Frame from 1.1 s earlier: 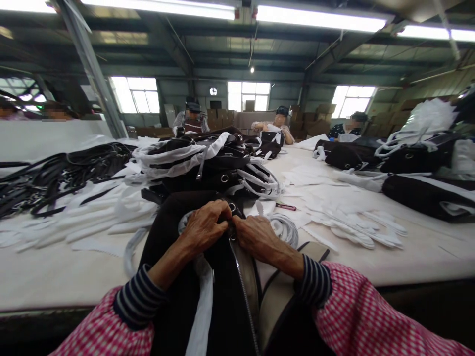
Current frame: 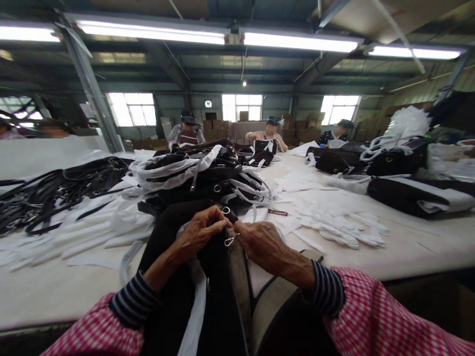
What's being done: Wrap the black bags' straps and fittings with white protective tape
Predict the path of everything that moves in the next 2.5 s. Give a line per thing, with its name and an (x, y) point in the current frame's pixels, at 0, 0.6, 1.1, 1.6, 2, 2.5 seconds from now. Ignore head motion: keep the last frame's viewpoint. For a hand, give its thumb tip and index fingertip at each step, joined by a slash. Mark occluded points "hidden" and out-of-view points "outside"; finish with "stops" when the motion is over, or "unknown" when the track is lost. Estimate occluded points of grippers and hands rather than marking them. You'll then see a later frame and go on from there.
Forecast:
black bag with beige lining and white-wrapped handles: (219, 287) (224, 281) (226, 278) stops
right hand: (244, 236)/(239, 235) (246, 217)/(247, 221) (232, 217)/(238, 224) (228, 220)/(232, 229) (227, 222)/(233, 232) (228, 225)/(233, 234)

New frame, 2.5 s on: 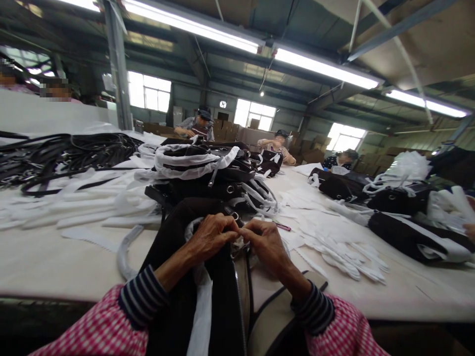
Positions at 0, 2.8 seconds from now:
black bag with beige lining and white-wrapped handles: (221, 282) (216, 98)

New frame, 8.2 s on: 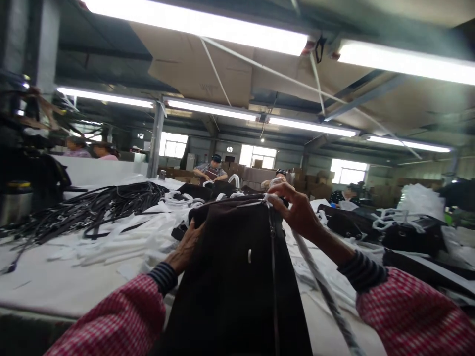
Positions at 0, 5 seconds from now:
black zippered bag with white-wrapped handles: (234, 277) (214, 320)
right hand: (271, 198)/(269, 196) (241, 289)/(242, 293)

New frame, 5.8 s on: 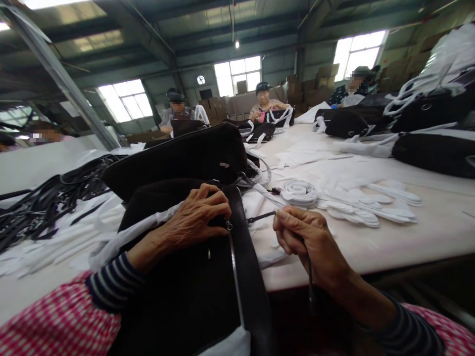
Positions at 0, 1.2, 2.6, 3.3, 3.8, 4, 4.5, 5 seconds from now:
black zippered bag with white-wrapped handles: (189, 272) (187, 268) (186, 256) (182, 277) (187, 283) (191, 277) stops
thin black strap: (276, 213) (291, 227) (287, 214) (284, 224) (252, 226) (245, 227) (264, 215) (265, 213)
left hand: (227, 232)/(227, 220) (227, 218)/(230, 223) (230, 222)/(228, 223) (228, 219)/(225, 227) (228, 221)/(223, 225) (227, 223)/(224, 225) (228, 223)/(224, 230) (226, 224)/(224, 230)
right hand: (278, 209)/(279, 231) (304, 222)/(299, 226) (308, 240)/(299, 227) (295, 268)/(294, 278) (239, 230)/(236, 223) (232, 229)/(239, 223) (237, 252)/(239, 251) (232, 231)/(235, 233)

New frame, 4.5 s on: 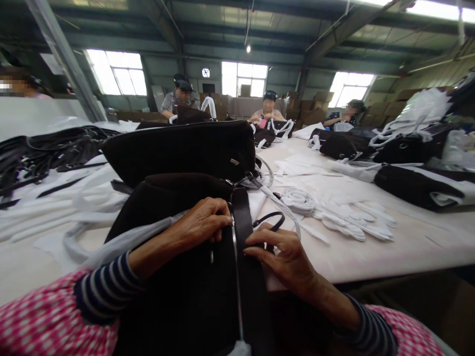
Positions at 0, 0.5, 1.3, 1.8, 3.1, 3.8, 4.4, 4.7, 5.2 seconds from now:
thin black strap: (275, 216) (279, 213) (261, 211) (262, 209) (265, 204) (262, 205) (270, 207) stops
right hand: (245, 248)/(246, 248) (243, 227)/(245, 229) (236, 230)/(234, 229) (235, 227)/(236, 231) (242, 223)/(238, 226) (241, 225)/(238, 228) (242, 227)/(238, 227) stops

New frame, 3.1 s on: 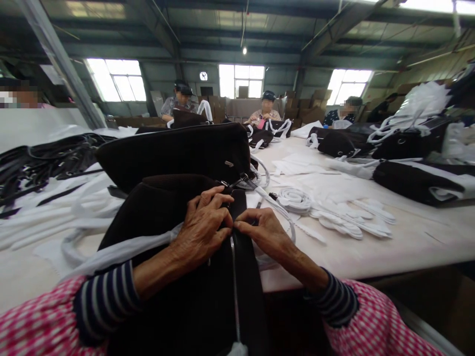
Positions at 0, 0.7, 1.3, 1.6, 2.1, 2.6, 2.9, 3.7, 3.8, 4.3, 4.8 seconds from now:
thin black strap: (259, 206) (256, 206) (263, 208) (266, 207) (263, 206) (262, 207) (261, 208) (241, 219) (242, 218) (238, 220) (235, 220)
right hand: (237, 225)/(233, 228) (236, 228)/(233, 230) (237, 229)/(232, 229) (238, 229)/(236, 228) (236, 227)/(234, 226) (237, 226)/(233, 229) (237, 229)/(234, 229) (235, 219)/(239, 225) (236, 217)/(241, 222) (234, 218)/(240, 223) (233, 222)/(235, 227)

